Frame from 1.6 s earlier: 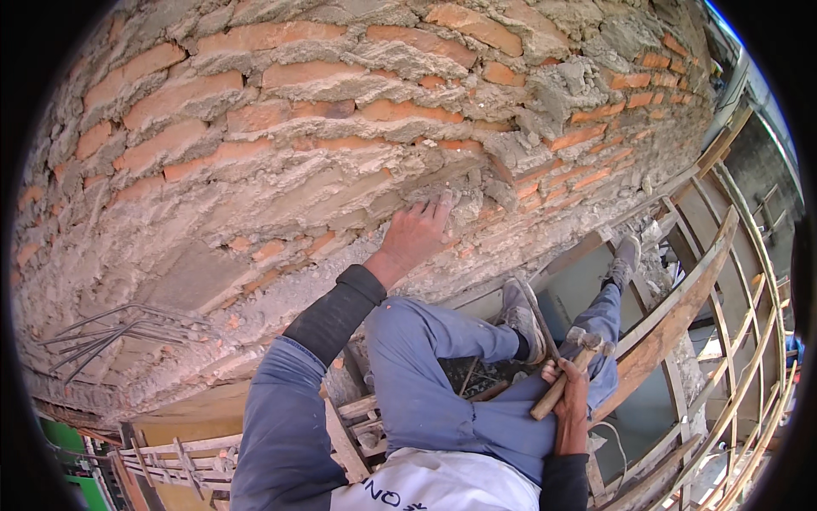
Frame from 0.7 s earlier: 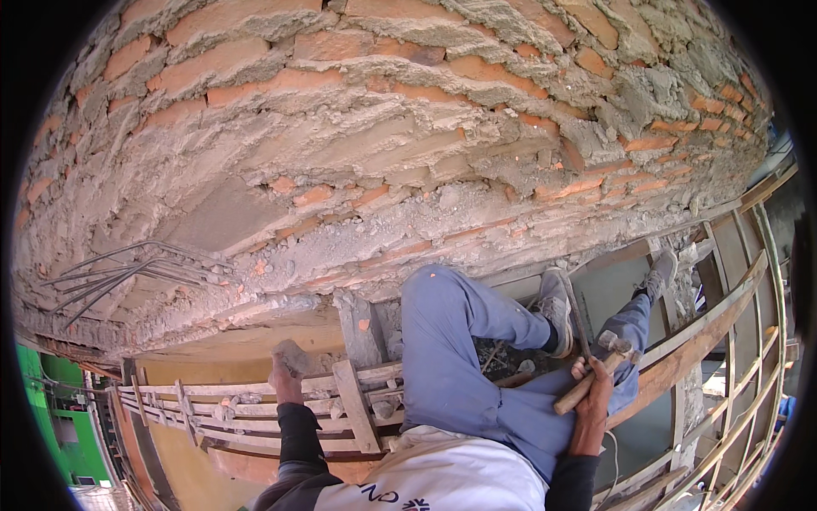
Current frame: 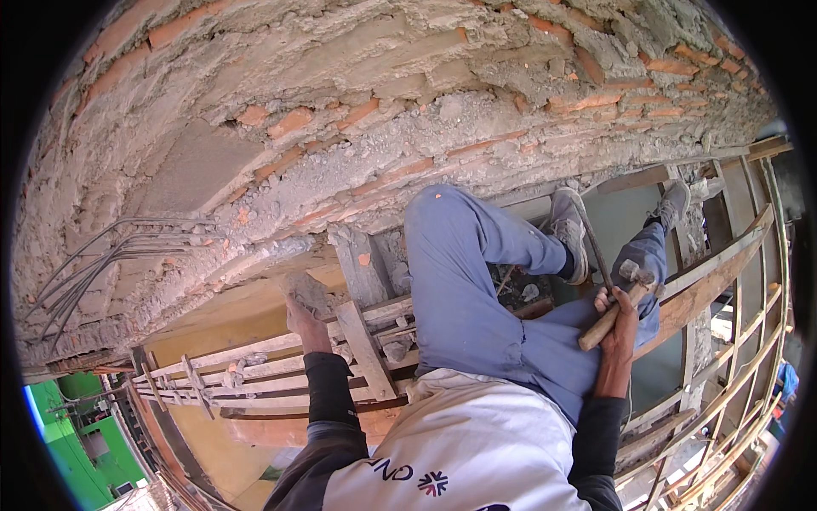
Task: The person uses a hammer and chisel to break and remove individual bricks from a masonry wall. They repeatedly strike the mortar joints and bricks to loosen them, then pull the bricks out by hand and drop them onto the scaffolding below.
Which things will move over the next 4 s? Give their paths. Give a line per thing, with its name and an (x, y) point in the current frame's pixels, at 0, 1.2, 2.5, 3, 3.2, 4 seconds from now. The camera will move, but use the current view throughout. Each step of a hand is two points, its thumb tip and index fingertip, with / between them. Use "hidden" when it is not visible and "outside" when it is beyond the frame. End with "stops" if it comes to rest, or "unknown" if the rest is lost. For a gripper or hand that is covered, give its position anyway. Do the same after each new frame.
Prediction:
wooden-handled hammer: (620, 305) (626, 306) (732, 303) (765, 272) (714, 220) (766, 262)
steel chisel: (594, 248) (583, 238) (607, 143) (612, 116) (615, 113) (606, 109)
left hand: (289, 291)/(295, 293) (423, 248)/(438, 243) (589, 112)/(604, 124) (583, 91)/(609, 103) stops
right hand: (617, 289)/(612, 292) (619, 287)/(615, 288) (737, 290)/(722, 288) (773, 251)/(761, 261) (702, 202)/(699, 210) (757, 219)/(752, 223)

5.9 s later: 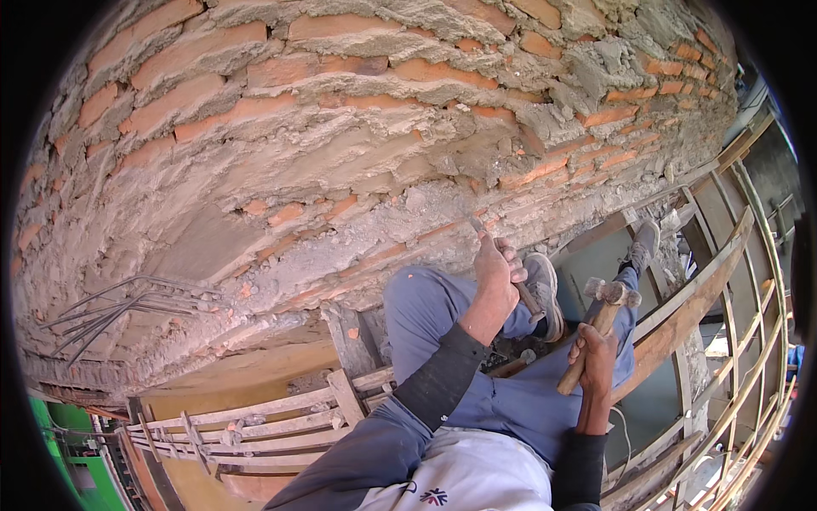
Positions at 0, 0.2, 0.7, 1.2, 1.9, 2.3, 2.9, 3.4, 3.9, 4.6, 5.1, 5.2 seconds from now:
wooden-handled hammer: (597, 328) (601, 326) (567, 331) (571, 337) (662, 398) (696, 411) (587, 313) (608, 298) (597, 299) (607, 287) (606, 290) (649, 297)
steel chisel: (506, 268) (491, 226) (497, 257) (524, 240) (539, 226) (537, 220) (540, 211) (537, 204) (538, 201) (543, 199) (536, 195) (536, 195)
left hand: (479, 230)/(502, 240) (471, 207)/(495, 220) (493, 233)/(507, 246) (507, 218)/(523, 226) (518, 199)/(533, 207) (522, 195)/(532, 201) (524, 193)/(533, 199) (534, 184)/(532, 186) (532, 185)/(534, 190) (535, 183)/(537, 188) (532, 186)/(534, 191) (527, 183)/(530, 188)
right hand: (584, 328)/(587, 331) (583, 327)/(587, 329) (554, 332)/(560, 330) (558, 337)/(564, 334) (628, 344)/(637, 344) (676, 364)/(663, 379) (584, 309)/(589, 313) (591, 292)/(597, 298) (575, 294)/(579, 300) (616, 301)/(617, 312) (604, 290)/(608, 297) (635, 286)/(638, 295)

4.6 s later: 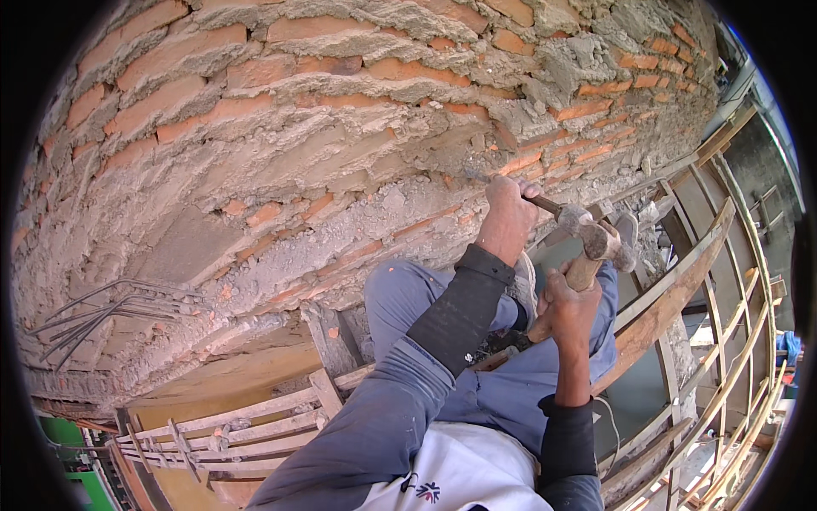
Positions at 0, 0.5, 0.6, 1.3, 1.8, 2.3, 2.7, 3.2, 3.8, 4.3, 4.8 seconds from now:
wooden-handled hammer: (580, 272) (579, 275) (623, 280) (629, 289) (578, 272) (595, 323) (714, 314) (729, 291) (587, 239) (594, 269) (605, 283)
steel chisel: (513, 192) (507, 188) (506, 188) (521, 191) (516, 191) (516, 189) (501, 177) (514, 180) (502, 176) (501, 203) (493, 188)
left hand: (505, 176)/(507, 181) (502, 180)/(504, 185) (497, 177)/(500, 181) (495, 173)/(509, 178) (489, 175)/(507, 179) (498, 176)/(517, 180) (489, 167)/(505, 173) (497, 166)/(509, 169) (495, 166)/(509, 167) (484, 180)/(500, 186) (475, 169)/(493, 172)
right hand: (590, 285)/(591, 297) (576, 276)/(581, 283) (608, 270)/(611, 279) (623, 272)/(623, 281) (566, 269)/(573, 272) (576, 316)/(582, 320) (695, 286)/(693, 291) (706, 254)/(700, 263) (589, 241)/(594, 249) (574, 271)/(582, 273) (588, 287)/(596, 290)

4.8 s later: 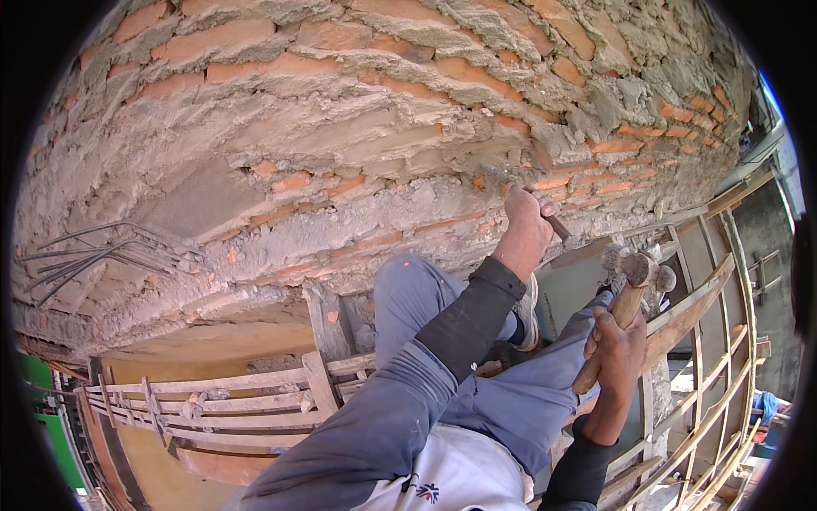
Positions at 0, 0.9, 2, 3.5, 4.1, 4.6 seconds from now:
wooden-handled hammer: (620, 310) (614, 223) (680, 276) (737, 310) (700, 238) (595, 197)
steel chisel: (527, 204) (529, 163) (517, 188) (539, 179) (532, 158) (523, 156)
left hand: (513, 183)/(531, 190) (535, 151)/(535, 157) (502, 169)/(515, 176) (527, 164)/(527, 167) (533, 150)/(529, 150) (527, 148)/(527, 147)
right hand: (605, 312)/(611, 316) (625, 236)/(625, 248) (673, 264)/(667, 273) (760, 260)/(733, 260) (672, 200)/(659, 223) (608, 188)/(609, 208)

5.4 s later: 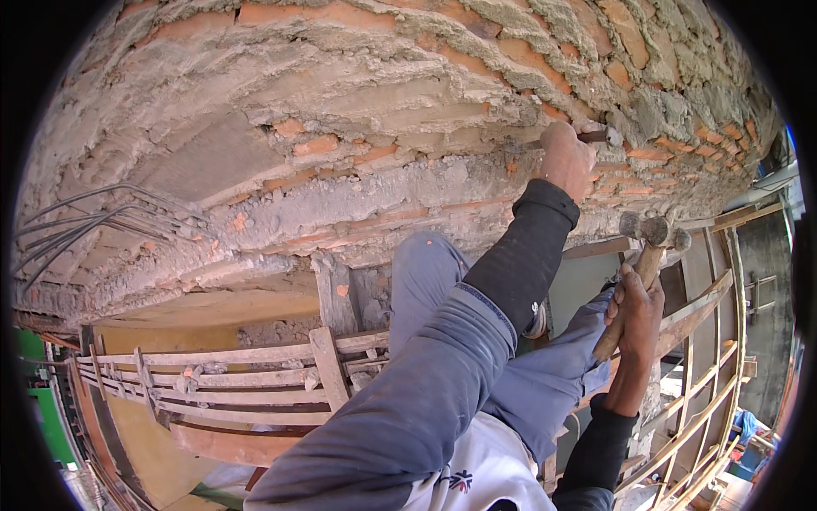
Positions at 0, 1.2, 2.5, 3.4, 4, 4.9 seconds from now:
wooden-handled hammer: (640, 275) (568, 344) (602, 304) (586, 339) (569, 342) (566, 341)
steel chisel: (562, 141) (525, 236) (559, 205) (564, 195) (464, 217) (508, 285)
left hand: (560, 128)/(565, 129) (526, 224)/(533, 245) (552, 189)/(559, 196) (559, 185)/(572, 187) (469, 207)/(483, 215) (517, 291)/(511, 300)
right hand: (625, 268)/(626, 283) (558, 338)/(557, 344) (594, 301)/(596, 308) (576, 335)/(576, 339) (560, 339)/(560, 341) (566, 333)/(565, 334)

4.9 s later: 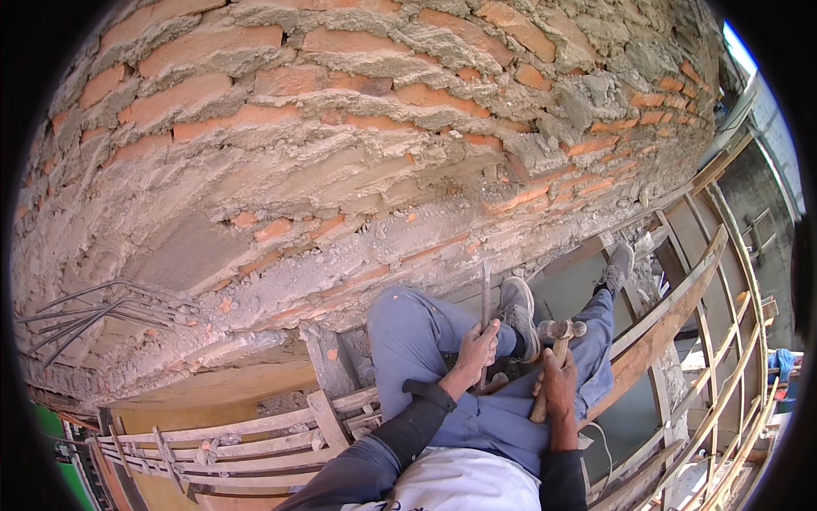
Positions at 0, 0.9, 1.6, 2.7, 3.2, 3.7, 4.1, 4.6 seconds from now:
wooden-handled hammer: (554, 359) (634, 390) (730, 376) (528, 215) (645, 140) hidden hidden outside
steel chisel: (485, 319) (461, 333) (472, 335) (478, 334) (479, 334) (478, 334) (476, 334) (476, 340)
left hand: (494, 323)/(492, 333) (456, 332)/(466, 342) (466, 328)/(478, 339) (475, 329)/(483, 338) stops
right hand: (551, 352)/(551, 352) (629, 383)/(633, 386) (727, 366)/(726, 352) (532, 202)/(548, 165) unknown

